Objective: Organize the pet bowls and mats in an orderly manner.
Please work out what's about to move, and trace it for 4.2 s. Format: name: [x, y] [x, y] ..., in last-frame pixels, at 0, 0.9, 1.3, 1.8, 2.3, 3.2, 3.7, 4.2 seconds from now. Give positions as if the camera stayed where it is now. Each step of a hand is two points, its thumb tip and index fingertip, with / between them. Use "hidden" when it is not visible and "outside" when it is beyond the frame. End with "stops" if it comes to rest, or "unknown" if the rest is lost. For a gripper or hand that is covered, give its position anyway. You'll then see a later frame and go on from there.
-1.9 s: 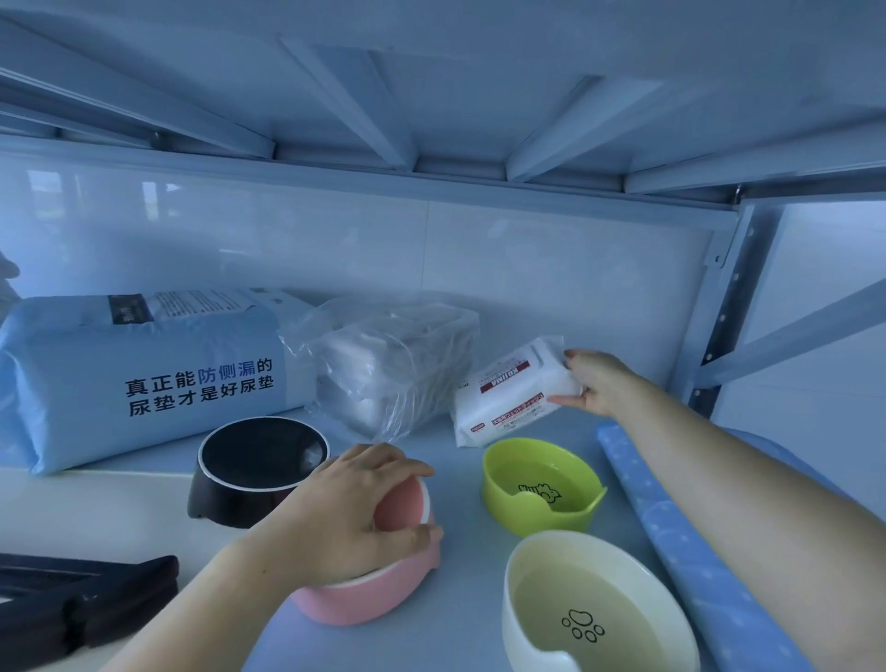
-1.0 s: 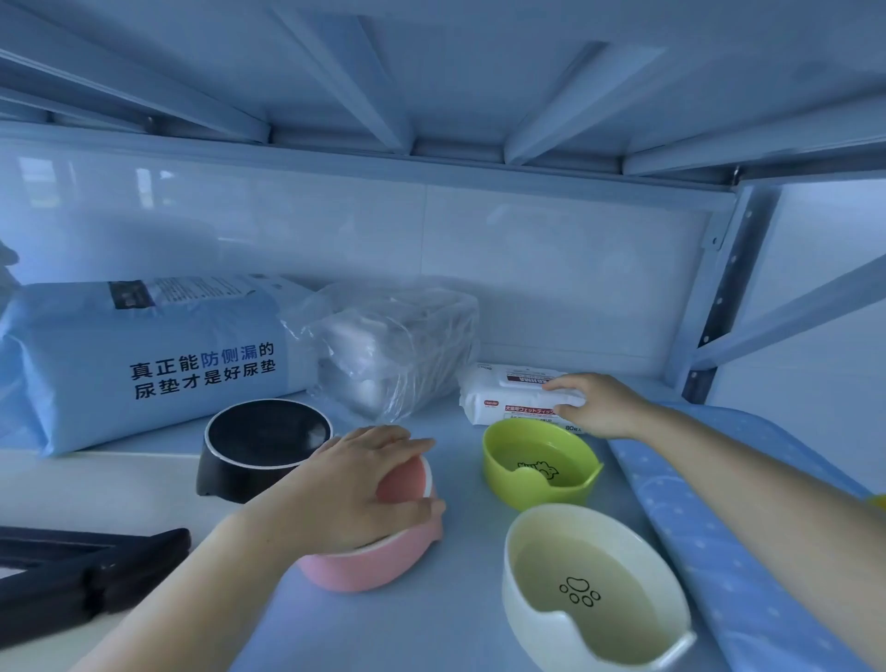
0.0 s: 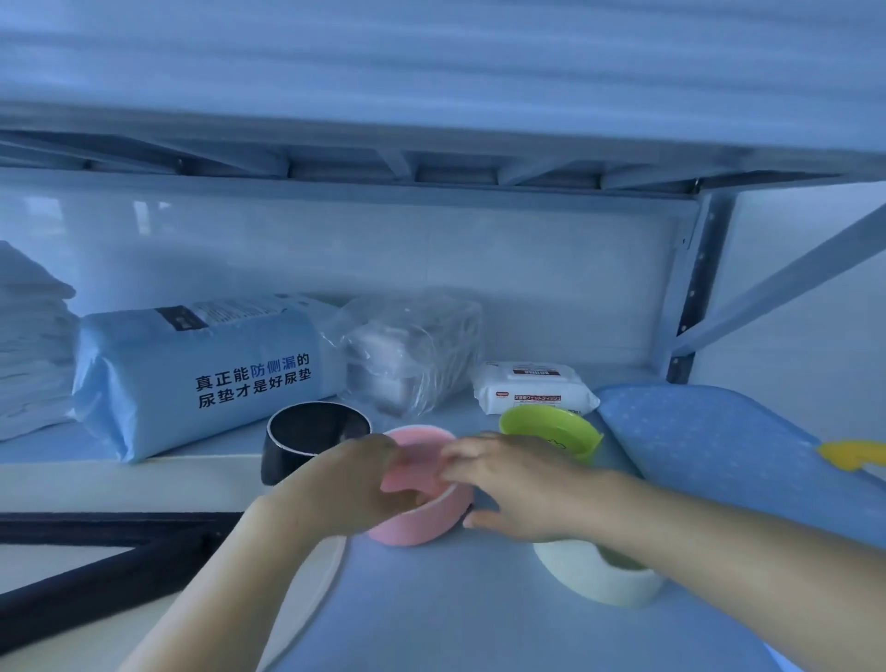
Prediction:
pink pet bowl: [418, 486] [416, 498] [427, 480] [453, 465] [468, 451] [464, 473] [462, 485] [427, 475]
left hand: [426, 495]/[412, 470] [388, 545]/[398, 480] [379, 505]/[411, 463] [435, 400]/[471, 392] [460, 404]/[480, 384] [449, 506]/[458, 496] [371, 493]/[379, 447] [180, 492]/[197, 463]
right hand: [460, 509]/[431, 472] [427, 532]/[435, 503] [432, 478]/[435, 466] [495, 455]/[467, 407] [527, 473]/[479, 434] [501, 500]/[504, 489] [422, 464]/[428, 462] [279, 480]/[290, 430]

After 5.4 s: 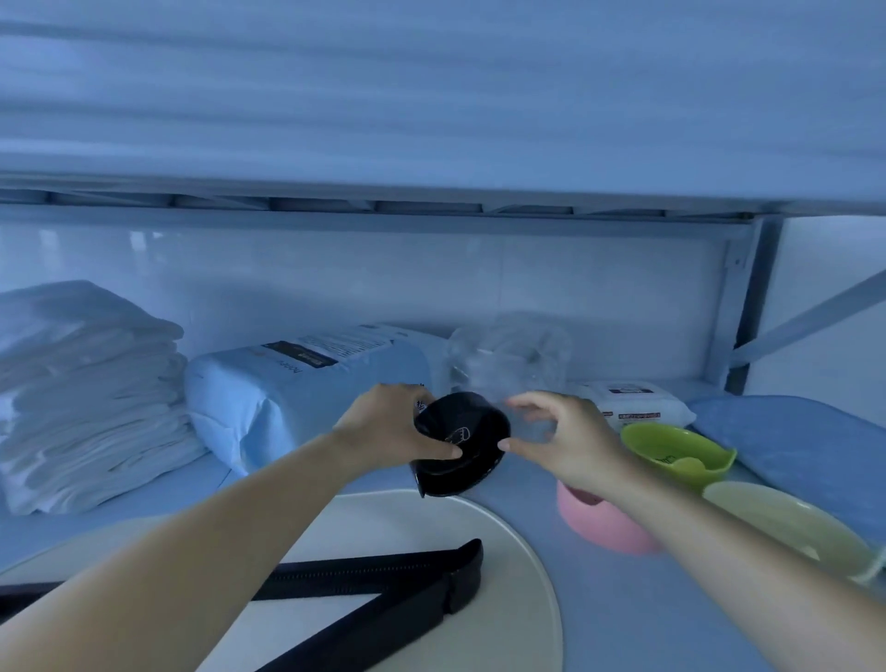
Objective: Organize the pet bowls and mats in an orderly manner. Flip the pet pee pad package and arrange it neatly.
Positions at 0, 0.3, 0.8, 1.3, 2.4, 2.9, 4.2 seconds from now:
black pet bowl: [458, 443] [429, 438] [457, 469] [462, 485] stops
clear plastic bag of containers: [508, 360] [508, 360] [508, 360] [508, 360] [506, 381] [520, 381] [509, 377]
blue pee pad package: [307, 391] [307, 391] [307, 391] [307, 391] [327, 405] stops
left hand: [459, 448]/[441, 416] [438, 428]/[419, 383] [441, 459]/[425, 416] [436, 494]/[442, 469] [364, 401]/[351, 350] [367, 400]/[356, 350] [191, 458]/[201, 397]
right hand: [496, 443]/[501, 402] [464, 495]/[464, 454] [468, 494]/[478, 489] [475, 505]/[471, 480] [506, 382]/[507, 358] [543, 387]/[536, 362] [260, 445]/[271, 366]

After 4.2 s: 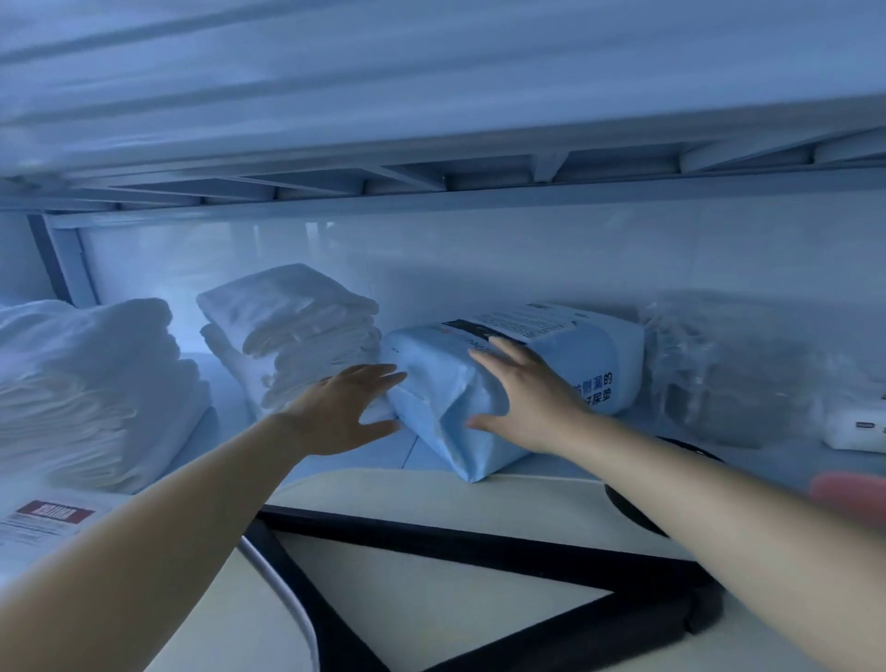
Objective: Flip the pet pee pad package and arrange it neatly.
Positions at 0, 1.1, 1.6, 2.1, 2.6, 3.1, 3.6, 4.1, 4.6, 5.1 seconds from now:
blue pee pad package: [509, 381] [500, 383] [497, 382] [499, 382] [506, 380] [514, 367] [505, 324] [494, 324] [497, 330] [503, 332]
left hand: [409, 423]/[405, 367] [400, 408]/[412, 343] [401, 412]/[402, 350] [397, 414]/[400, 356] [407, 380]/[410, 356] [401, 351]/[396, 336] [377, 291]/[380, 274] [385, 379]/[364, 298] [382, 283]/[385, 246] [402, 318]/[396, 231]
right hand: [464, 417]/[469, 342] [527, 403]/[505, 362] [506, 427]/[513, 382] [500, 426]/[491, 391] [556, 390]/[542, 365] [545, 471]/[539, 371] [547, 394]/[542, 333] [532, 376]/[532, 327] [530, 311]/[537, 257] [524, 324]/[532, 251]

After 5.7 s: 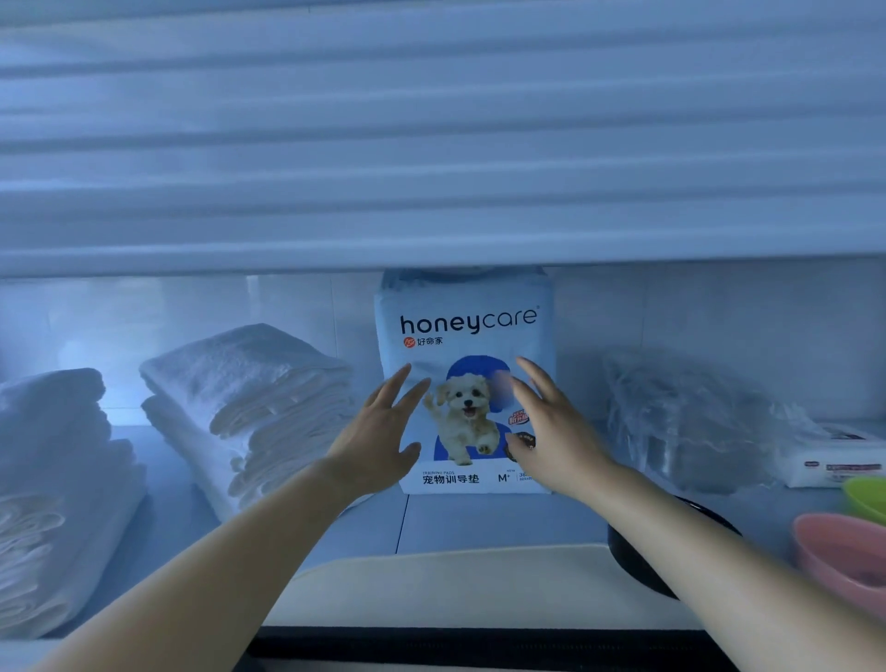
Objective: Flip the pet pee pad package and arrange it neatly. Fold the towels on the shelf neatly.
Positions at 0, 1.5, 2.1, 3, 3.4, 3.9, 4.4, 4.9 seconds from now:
stack of frayed white towels: [61, 496] [61, 496] [61, 496] [61, 496] [24, 510] [23, 502] outside outside
left hand: [421, 436]/[427, 369] outside outside outside outside outside outside outside
right hand: [510, 428]/[500, 370] outside outside outside outside outside outside outside

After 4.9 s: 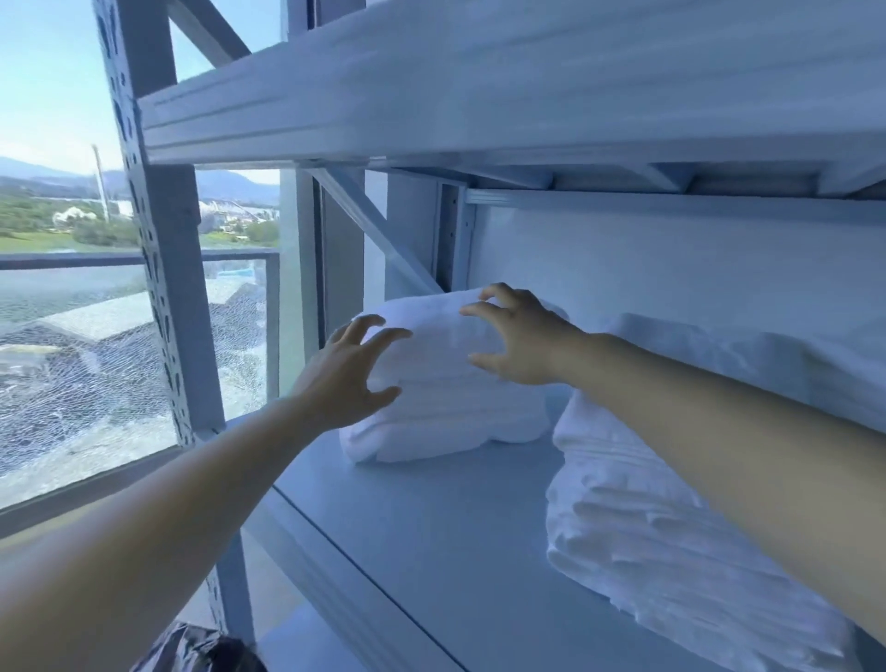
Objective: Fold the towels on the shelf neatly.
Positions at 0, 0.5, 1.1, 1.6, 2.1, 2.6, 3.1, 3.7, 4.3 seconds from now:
stack of thick white towels: [446, 377] [450, 376] [453, 379] [451, 379] [447, 379] [447, 382] [692, 341] stops
left hand: [400, 387]/[408, 330] [402, 399]/[424, 339] [428, 422]/[424, 342] [383, 398]/[391, 326] [390, 344]/[391, 317] [420, 353]/[426, 321] [608, 324]/[604, 306] outside/[865, 421] [812, 527]/[827, 449]
right hand: [468, 353]/[460, 305] [490, 371]/[455, 320] [470, 405]/[456, 326] [397, 387]/[430, 333] [421, 402]/[428, 350] [439, 390]/[447, 334] [773, 360]/[765, 323] outside outside

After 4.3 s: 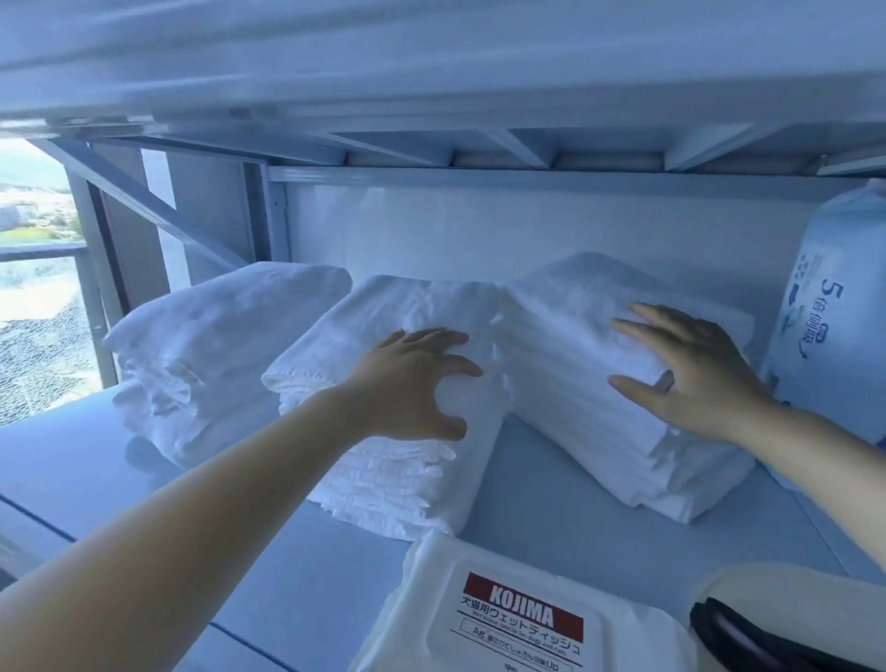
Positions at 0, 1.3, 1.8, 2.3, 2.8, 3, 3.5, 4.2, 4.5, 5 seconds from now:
stack of folded white towels: [623, 385] [633, 385] [649, 390] [648, 383] [636, 380] [635, 376] [641, 378] [670, 387] [698, 401] [698, 401]
left hand: [469, 422]/[489, 364] [623, 358]/[612, 340] [657, 329]/[628, 296] [625, 330]/[620, 301] [621, 332]/[613, 312] [618, 330]/[611, 308] [619, 400]/[607, 324] [615, 413]/[602, 331] [696, 439]/[660, 371] outside
right hand: [610, 380]/[612, 330] [681, 322]/[679, 309] [684, 333]/[677, 304] [660, 356]/[663, 329] [654, 350]/[650, 341] [637, 356]/[648, 342] [628, 408]/[660, 326] [708, 438]/[713, 363] [758, 474]/[750, 399] outside

